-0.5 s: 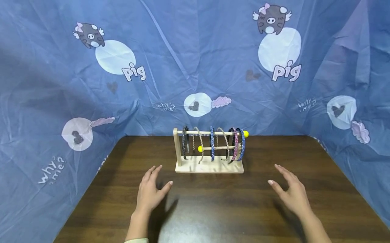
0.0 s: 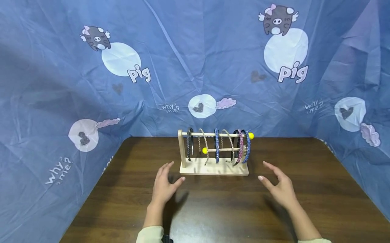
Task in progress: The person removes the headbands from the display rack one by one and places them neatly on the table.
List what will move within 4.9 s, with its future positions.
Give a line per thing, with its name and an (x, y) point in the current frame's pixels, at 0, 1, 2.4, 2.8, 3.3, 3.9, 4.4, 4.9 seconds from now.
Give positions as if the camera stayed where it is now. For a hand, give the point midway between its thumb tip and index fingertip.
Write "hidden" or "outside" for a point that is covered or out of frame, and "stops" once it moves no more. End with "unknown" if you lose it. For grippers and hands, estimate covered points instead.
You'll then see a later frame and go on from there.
blue glitter headband: (247, 145) (247, 145) (247, 141) (251, 136) (256, 130) (264, 132) (264, 142) (266, 148)
left hand: (178, 167) (185, 164) stops
right hand: (257, 167) (242, 158) (241, 156) (245, 151) (250, 146) (258, 147) (258, 152) (256, 154)

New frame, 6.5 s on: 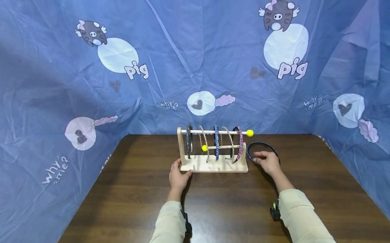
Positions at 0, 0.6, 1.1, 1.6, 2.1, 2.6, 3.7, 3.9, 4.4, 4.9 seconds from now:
pink glitter headband: (240, 143) (240, 143) (240, 143) (240, 142) (241, 141) (243, 134) (253, 126) (257, 127) (270, 132) (288, 138)
right hand: (250, 154) (246, 152) (239, 153) (234, 153) (235, 153) (237, 147) (246, 140) (249, 140) (262, 142) (273, 148)

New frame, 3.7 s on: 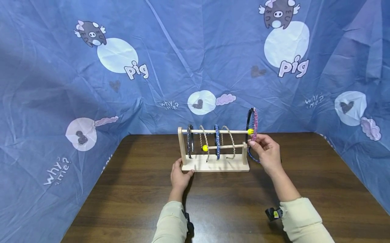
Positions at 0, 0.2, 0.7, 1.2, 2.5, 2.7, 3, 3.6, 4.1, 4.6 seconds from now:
pink glitter headband: (254, 125) (258, 126) (271, 131) (289, 137) (298, 145) (297, 146) (296, 151) (297, 153) stops
right hand: (247, 139) (250, 139) (263, 141) (274, 147) (284, 151) (282, 153) (281, 155) (281, 157) (282, 153) (271, 150)

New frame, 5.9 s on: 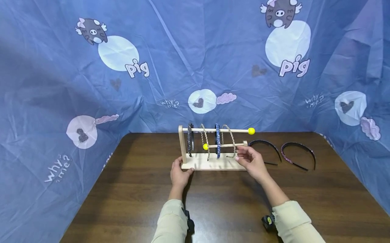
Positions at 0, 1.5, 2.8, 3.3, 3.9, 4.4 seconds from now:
beige braided headband: (230, 140) (238, 131) (262, 124) (273, 137) (262, 162) (250, 176)
right hand: (233, 151) (237, 144) (257, 139) (262, 151) (247, 169) (232, 185)

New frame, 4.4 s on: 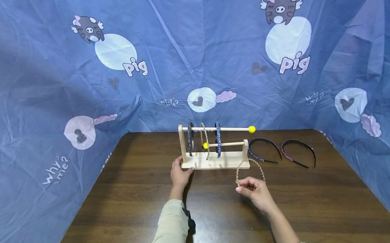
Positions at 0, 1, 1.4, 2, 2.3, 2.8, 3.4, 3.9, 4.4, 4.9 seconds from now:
beige braided headband: (250, 174) (229, 187) (227, 187) (224, 189) stops
blue glitter headband: (218, 140) (218, 140) (218, 140) (218, 140) (218, 140) (218, 140) (218, 140) (217, 139) (218, 138) (223, 131)
right hand: (233, 184) (213, 196) (213, 195) (209, 189) (214, 176) (220, 163) (219, 152) (216, 149) (214, 150) (219, 144)

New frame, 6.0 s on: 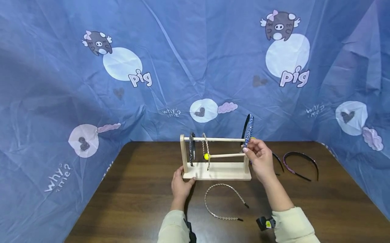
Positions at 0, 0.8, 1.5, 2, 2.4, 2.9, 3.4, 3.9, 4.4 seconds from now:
blue glitter headband: (249, 130) (258, 133) (268, 139) (269, 152) (266, 164) (261, 184) (261, 190) (263, 192) (262, 194)
right hand: (240, 145) (251, 149) (258, 151) (259, 161) (255, 175) (253, 191) (249, 196) stops

